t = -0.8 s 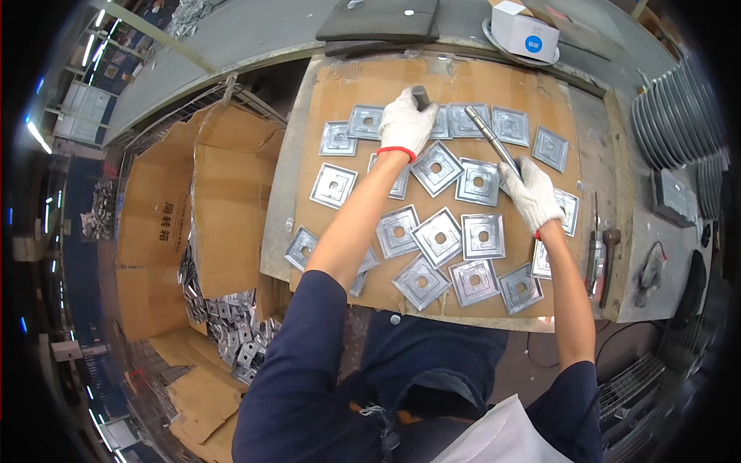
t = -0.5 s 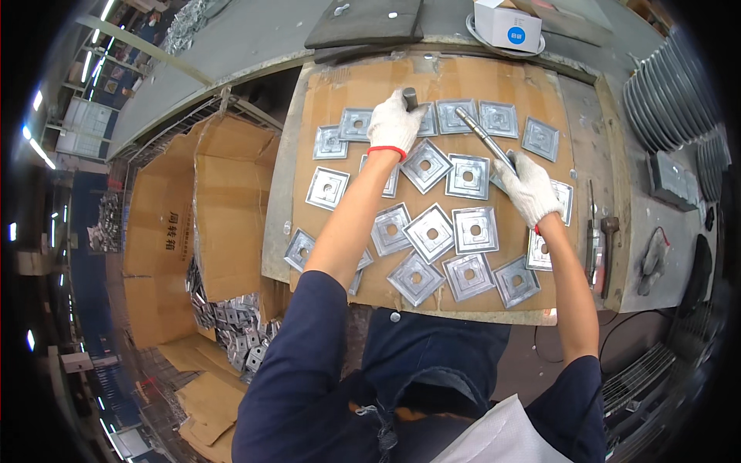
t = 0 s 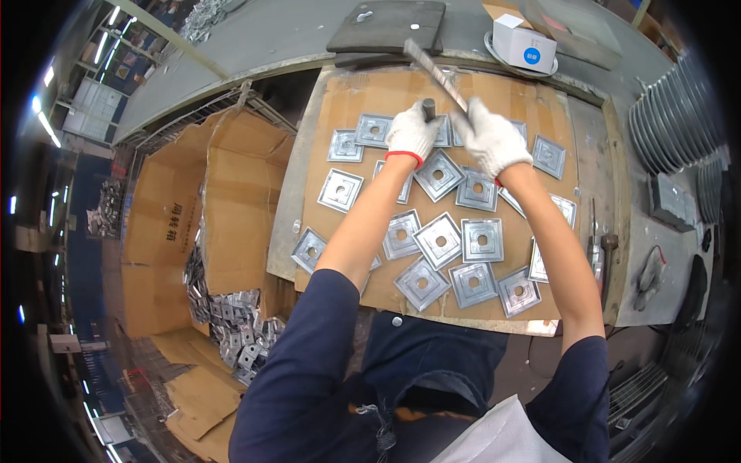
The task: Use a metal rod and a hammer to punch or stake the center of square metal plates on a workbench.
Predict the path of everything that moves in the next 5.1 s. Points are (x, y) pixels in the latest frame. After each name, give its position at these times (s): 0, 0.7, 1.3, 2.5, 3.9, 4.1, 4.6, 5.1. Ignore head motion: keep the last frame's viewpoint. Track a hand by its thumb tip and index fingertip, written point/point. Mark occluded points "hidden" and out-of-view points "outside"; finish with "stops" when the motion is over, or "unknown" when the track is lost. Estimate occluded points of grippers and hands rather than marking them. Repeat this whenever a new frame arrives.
short dark metal punch: (428, 109) (412, 104) (419, 96) (465, 109) (499, 105) (503, 108) (503, 111) (508, 113)
long shiny metal rod: (438, 76) (467, 137) (480, 118) (479, 109) (540, 140) (547, 149) (571, 84) (553, 101)
left hand: (441, 119)/(425, 116) (426, 115)/(415, 110) (436, 108)/(424, 102) (477, 121)/(463, 114) (510, 119)/(495, 108) (514, 122)/(496, 109) (517, 126)/(499, 113) (516, 127)/(502, 115)
right hand: (452, 119)/(471, 119) (473, 161)/(486, 171) (486, 136)/(501, 148) (492, 137)/(506, 141) (545, 159)/(551, 169) (554, 170)/(559, 183) (573, 110)/(575, 119) (561, 129)/(571, 139)

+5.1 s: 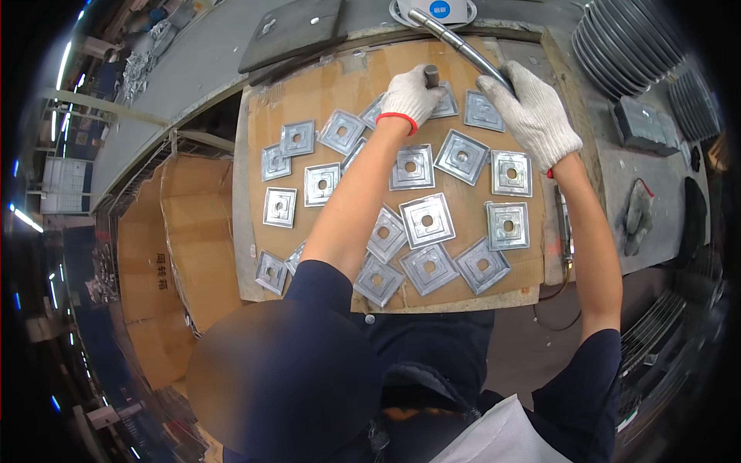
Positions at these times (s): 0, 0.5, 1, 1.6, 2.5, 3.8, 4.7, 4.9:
short dark metal punch: (431, 76) (432, 75) (437, 71) (431, 62) (480, 83) stops
long shiny metal rod: (462, 49) (439, 65) (474, 119) (492, 83) (525, 69) (535, 118) (519, 45) (504, 57)
left hand: (443, 88)/(427, 80) (442, 87)/(426, 82) (446, 86)/(432, 77) (450, 77)/(434, 67) (488, 98)/(473, 85) stops
right hand: (478, 77)/(499, 84) (455, 85)/(478, 88) (483, 141)/(496, 144) (499, 108)/(513, 117) (535, 106)/(544, 116) (541, 144)/(549, 154) (526, 76)/(531, 81) (519, 88)/(533, 95)

